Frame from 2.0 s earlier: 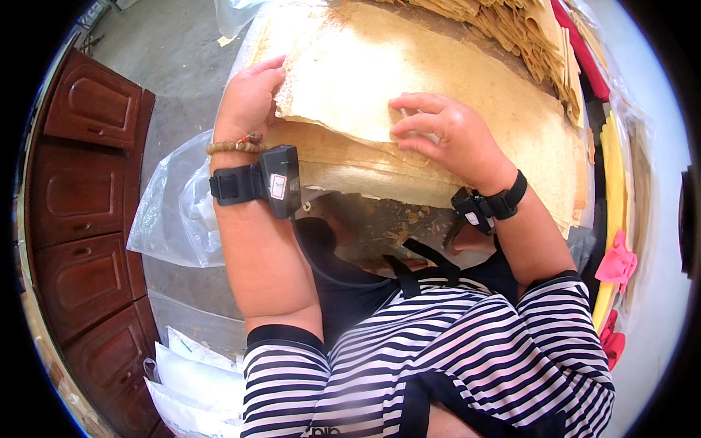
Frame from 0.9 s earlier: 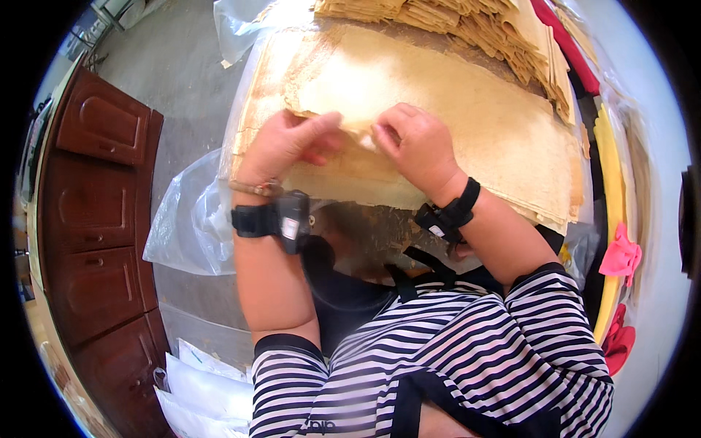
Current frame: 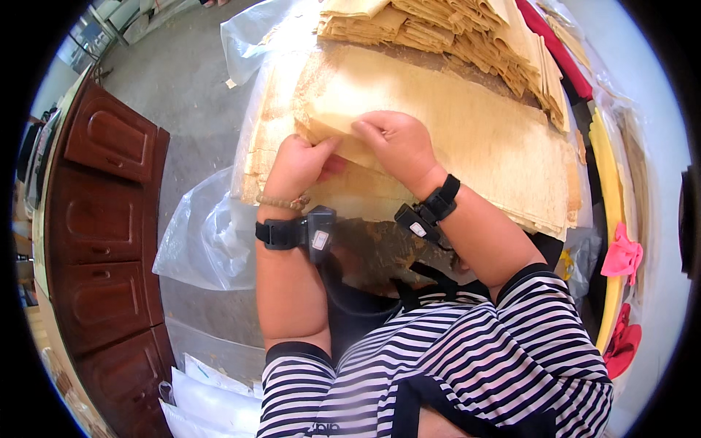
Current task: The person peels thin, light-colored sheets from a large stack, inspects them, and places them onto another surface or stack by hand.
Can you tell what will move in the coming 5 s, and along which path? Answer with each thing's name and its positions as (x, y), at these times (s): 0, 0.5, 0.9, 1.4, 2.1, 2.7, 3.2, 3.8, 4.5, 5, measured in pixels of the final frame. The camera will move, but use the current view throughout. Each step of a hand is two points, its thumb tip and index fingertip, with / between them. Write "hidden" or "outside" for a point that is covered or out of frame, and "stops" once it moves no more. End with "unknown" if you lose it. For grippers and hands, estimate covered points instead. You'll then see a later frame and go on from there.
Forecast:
thin tofu skin sheet: (444, 123) (448, 126) (452, 127) (448, 126) (457, 129) (455, 122) (427, 139) (408, 149) (403, 150) (403, 149)
left hand: (337, 138)/(339, 143) (320, 126)/(321, 133) (303, 140)/(293, 142) (327, 121)/(328, 115) (332, 103)/(334, 91) (337, 107)/(339, 103) (336, 106)/(332, 104) (315, 94)/(332, 93) (314, 93)/(332, 89) (315, 96)/(327, 94)
right hand: (357, 127)/(360, 126) (348, 112)/(351, 117) (382, 90)/(374, 97) (365, 105)/(368, 119) (376, 115)/(377, 126) (371, 152)/(362, 138) (383, 62)/(379, 62) (351, 70)/(359, 68) (345, 69)/(350, 67) (345, 67)/(352, 60)

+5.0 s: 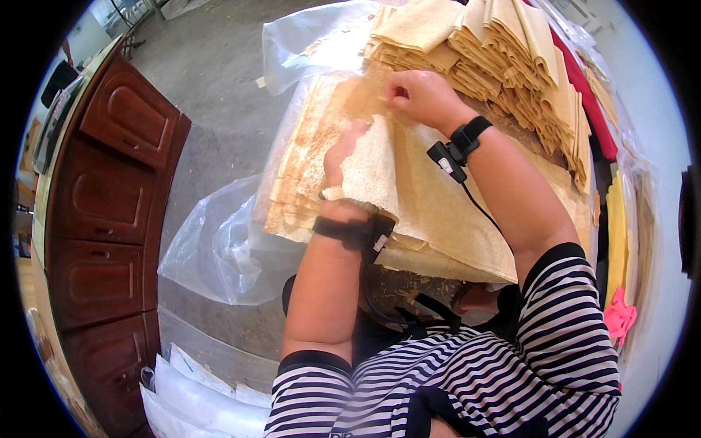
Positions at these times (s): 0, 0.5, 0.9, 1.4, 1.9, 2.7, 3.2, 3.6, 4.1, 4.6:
thin tofu skin sheet: (433, 197) (432, 198) (429, 198) (448, 186) (428, 194) (443, 194) (453, 194) (477, 199) (477, 213) (494, 211)
left hand: (355, 127)/(368, 127) (364, 120)/(375, 124) (369, 128)/(360, 124) (379, 151)/(387, 138) (393, 154)/(407, 143) (387, 149)/(398, 135) (415, 164)/(424, 153) (413, 163)/(418, 152) (441, 163)/(444, 162) (437, 149)/(446, 123)
right hand: (388, 99)/(397, 93) (394, 114)/(400, 103) (391, 118)/(398, 108) (427, 117)/(427, 109) (423, 113)/(422, 134) (459, 129)/(455, 135) (466, 134)/(458, 142) (506, 146)/(495, 147) (484, 166)/(478, 174) (527, 179)/(519, 183)

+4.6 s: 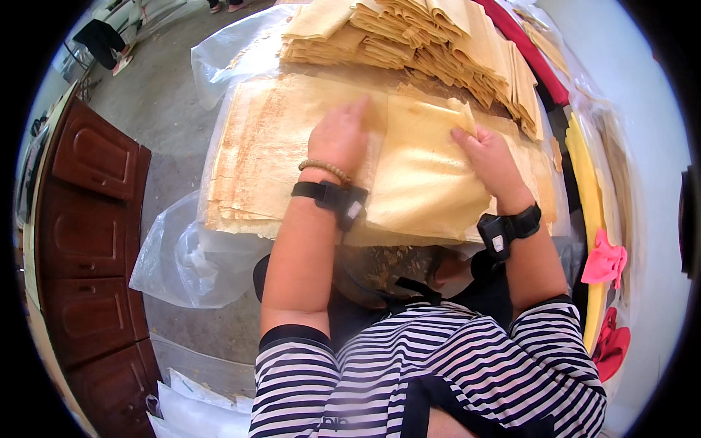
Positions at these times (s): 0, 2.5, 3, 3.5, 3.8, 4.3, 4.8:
thin tofu skin sheet: (427, 170) (632, 206) (434, 158) (442, 169) (435, 173) (435, 175) (479, 182)
left hand: (357, 123)/(363, 97) (401, 175)/(396, 140) (433, 207)/(413, 185) (350, 205)/(316, 178) (326, 196)/(303, 167) (247, 170)/(255, 174) (466, 225)/(471, 207)
right hand: (454, 130)/(449, 137) (681, 182)/(673, 177) (458, 121)/(439, 82) (485, 251)/(460, 255) (510, 242)/(496, 246) (516, 236)/(501, 234) (518, 237)/(502, 232)

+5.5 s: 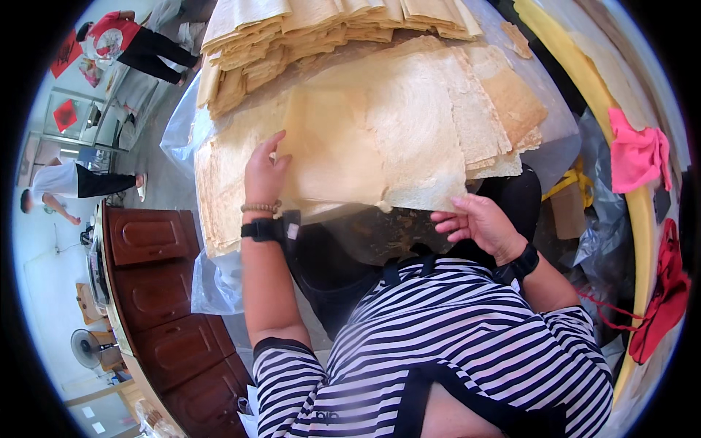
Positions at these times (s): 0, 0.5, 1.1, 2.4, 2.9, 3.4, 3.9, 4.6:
thin tofu skin sheet: (367, 142) (353, 154) (324, 152) (336, 159) (343, 159) (353, 151) outside (241, 0)
left hand: (287, 159)/(281, 134) (380, 216)/(385, 195) (312, 192)/(309, 185) (277, 171)/(267, 171) (312, 165)/(311, 151) (314, 163)/(308, 158) (195, 20)/(191, 25) (362, 215)/(370, 208)
right hand: (456, 195)/(439, 202) (397, 253)/(383, 254) (368, 181)/(353, 152) (371, 118)/(381, 118) (348, 140)/(342, 112) (405, 127)/(404, 101) (468, 135)/(459, 134) (646, 169)/(651, 176)

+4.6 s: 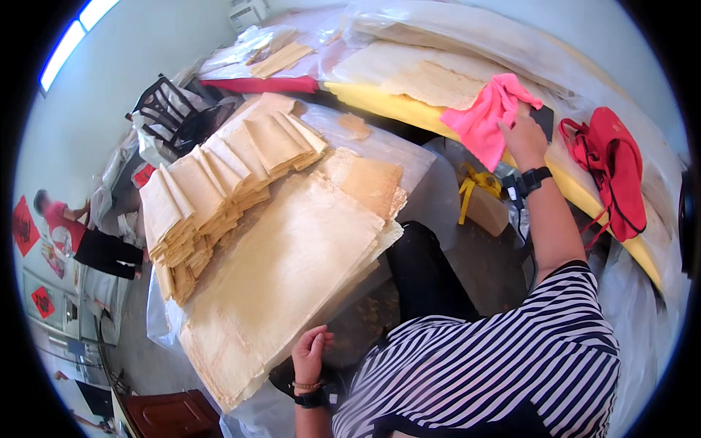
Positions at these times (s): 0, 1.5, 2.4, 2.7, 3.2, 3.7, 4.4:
pink towel: (487, 118) hidden outside outside outside outside outside
left hand: (319, 334)/(323, 326) (365, 332)/(361, 329) (368, 328)/(363, 325) (366, 333)/(362, 330) (363, 334)/(361, 329) (360, 335)/(359, 331) (366, 337)/(362, 334)

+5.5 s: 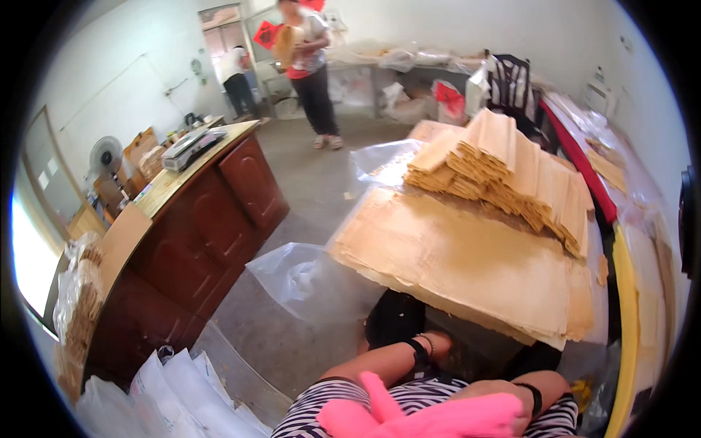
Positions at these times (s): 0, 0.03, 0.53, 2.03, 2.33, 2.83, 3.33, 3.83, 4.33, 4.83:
pink towel: (427, 418) (425, 417) (421, 309) hidden hidden hidden hidden hidden hidden hidden
thin tofu skin sheet: (460, 257) (460, 257) (460, 257) (460, 257) (460, 257) (484, 287) (470, 270) (468, 267) (475, 268) (480, 271)
left hand: (444, 357)/(442, 350) (442, 356)/(441, 352) (434, 353)/(434, 349) (463, 307)/(474, 289) (444, 305)/(458, 286) (464, 309)/(478, 286) (539, 305)/(534, 303) (537, 289)/(537, 290) (523, 261)/(523, 266) (524, 291)/(523, 291)
right hand: (544, 406)/(502, 405) (544, 407)/(502, 406) (514, 413)/(484, 396) (557, 329)/(565, 318) (562, 322)/(567, 316) (573, 310)/(568, 309) (557, 305)/(552, 308) (545, 301)/(541, 311) (548, 303)/(550, 305) (547, 282)/(552, 275)

